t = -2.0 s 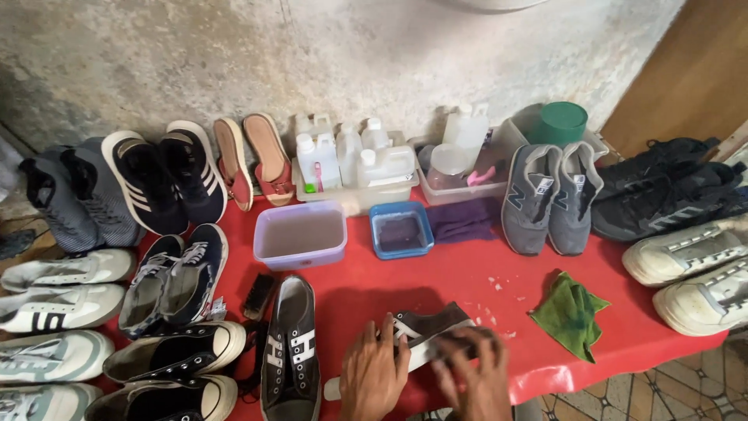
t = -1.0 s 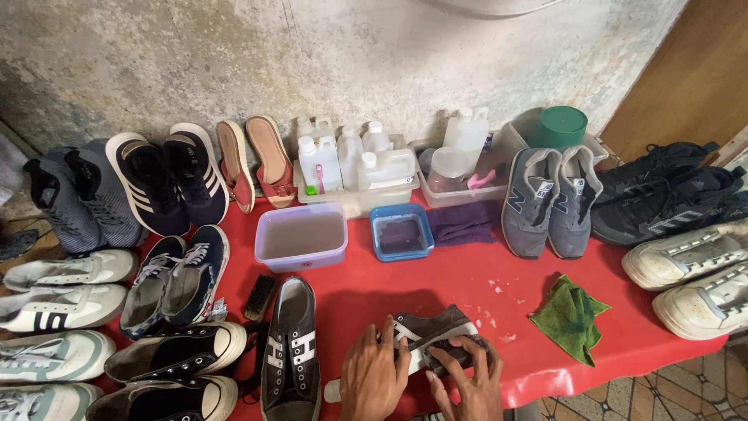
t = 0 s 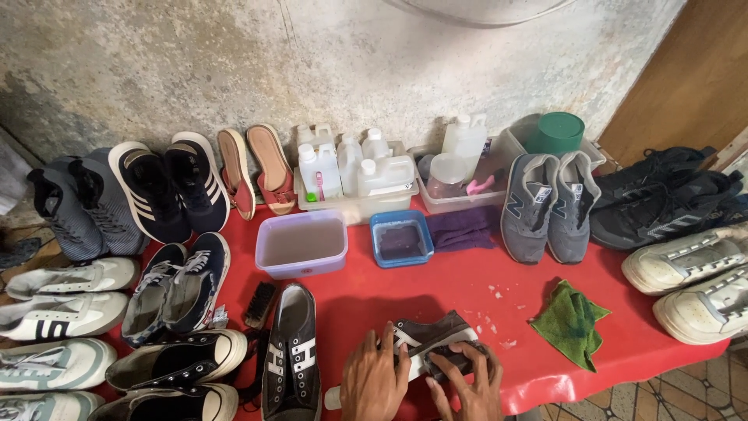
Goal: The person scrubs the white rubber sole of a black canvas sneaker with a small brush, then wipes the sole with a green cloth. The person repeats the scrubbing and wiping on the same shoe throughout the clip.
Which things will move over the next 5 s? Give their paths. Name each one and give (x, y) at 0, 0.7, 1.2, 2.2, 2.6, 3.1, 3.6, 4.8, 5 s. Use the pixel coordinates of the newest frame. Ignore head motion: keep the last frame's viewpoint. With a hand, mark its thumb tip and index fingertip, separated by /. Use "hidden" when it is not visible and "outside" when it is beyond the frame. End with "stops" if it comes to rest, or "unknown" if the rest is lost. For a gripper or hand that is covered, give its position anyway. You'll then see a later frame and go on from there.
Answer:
small dark scrub brush: (451, 361) (453, 355) (454, 353) (458, 348) (465, 346) (467, 348) (444, 357) (476, 342) (478, 339)
right hand: (430, 379)/(434, 355) (431, 372)/(458, 338) (432, 371)/(455, 340) (433, 373)/(451, 337) (440, 368)/(460, 334) (441, 369)/(458, 336) (424, 381)/(440, 348) (445, 363)/(458, 332) (455, 356)/(468, 328)

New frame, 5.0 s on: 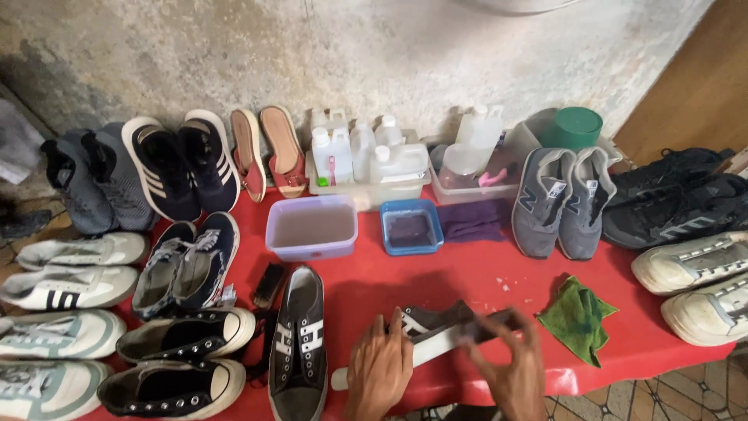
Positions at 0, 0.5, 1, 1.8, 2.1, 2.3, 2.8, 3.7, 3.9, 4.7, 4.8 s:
small dark scrub brush: (487, 327) (476, 333) (493, 334) (486, 338) (489, 338) (493, 332) (478, 340) (471, 337) (451, 348) (454, 345) (464, 340)
right hand: (464, 344)/(478, 316) (460, 358)/(468, 321) (471, 354)/(487, 322) (460, 357)/(482, 331) (466, 358)/(485, 329) (486, 342)/(503, 323) (452, 360)/(467, 328) (441, 353)/(462, 321) (424, 372)/(439, 336) (426, 366)/(440, 326) (434, 360)/(451, 321)

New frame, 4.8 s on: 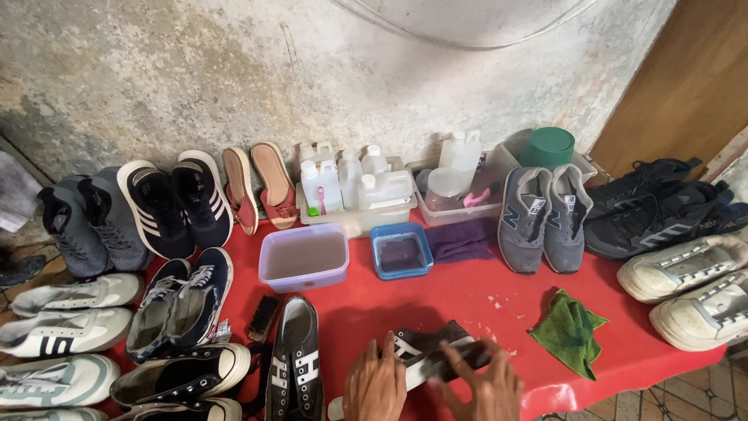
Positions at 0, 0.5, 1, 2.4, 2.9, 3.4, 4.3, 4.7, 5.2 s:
small dark scrub brush: (457, 361) (441, 373) (445, 370) (436, 377) (449, 370) (466, 364) (478, 362) (463, 368) (498, 350)
right hand: (429, 384)/(444, 343) (417, 399)/(427, 357) (418, 393)/(428, 353) (411, 400)/(421, 360) (423, 393)/(434, 354) (433, 380)/(452, 342) (449, 375)/(468, 342) (439, 392)/(448, 355) (471, 370)/(485, 331)

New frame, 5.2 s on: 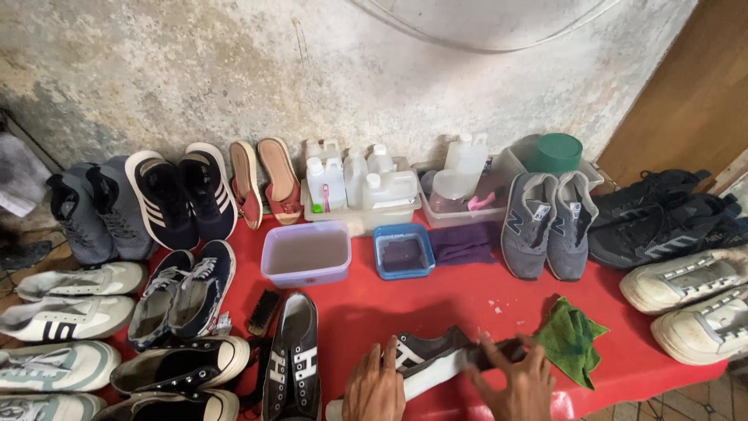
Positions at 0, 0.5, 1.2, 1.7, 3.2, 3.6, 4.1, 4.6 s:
small dark scrub brush: (497, 353) (481, 362) (470, 370) (488, 353) (510, 354) (487, 359) (494, 355) (513, 355)
left hand: (398, 374)/(392, 337) (395, 372)/(391, 336) (397, 373)/(392, 336) (396, 374)/(392, 337) (394, 373)/(392, 340) (395, 374)/(392, 339) (392, 368)/(387, 334) (381, 370)/(382, 335)
right hand: (469, 373)/(484, 334) (457, 384)/(471, 348) (437, 378)/(455, 350) (465, 368)/(491, 336) (496, 371)/(512, 352) (472, 368)/(481, 348) (477, 368)/(491, 347) (547, 346)/(567, 331)

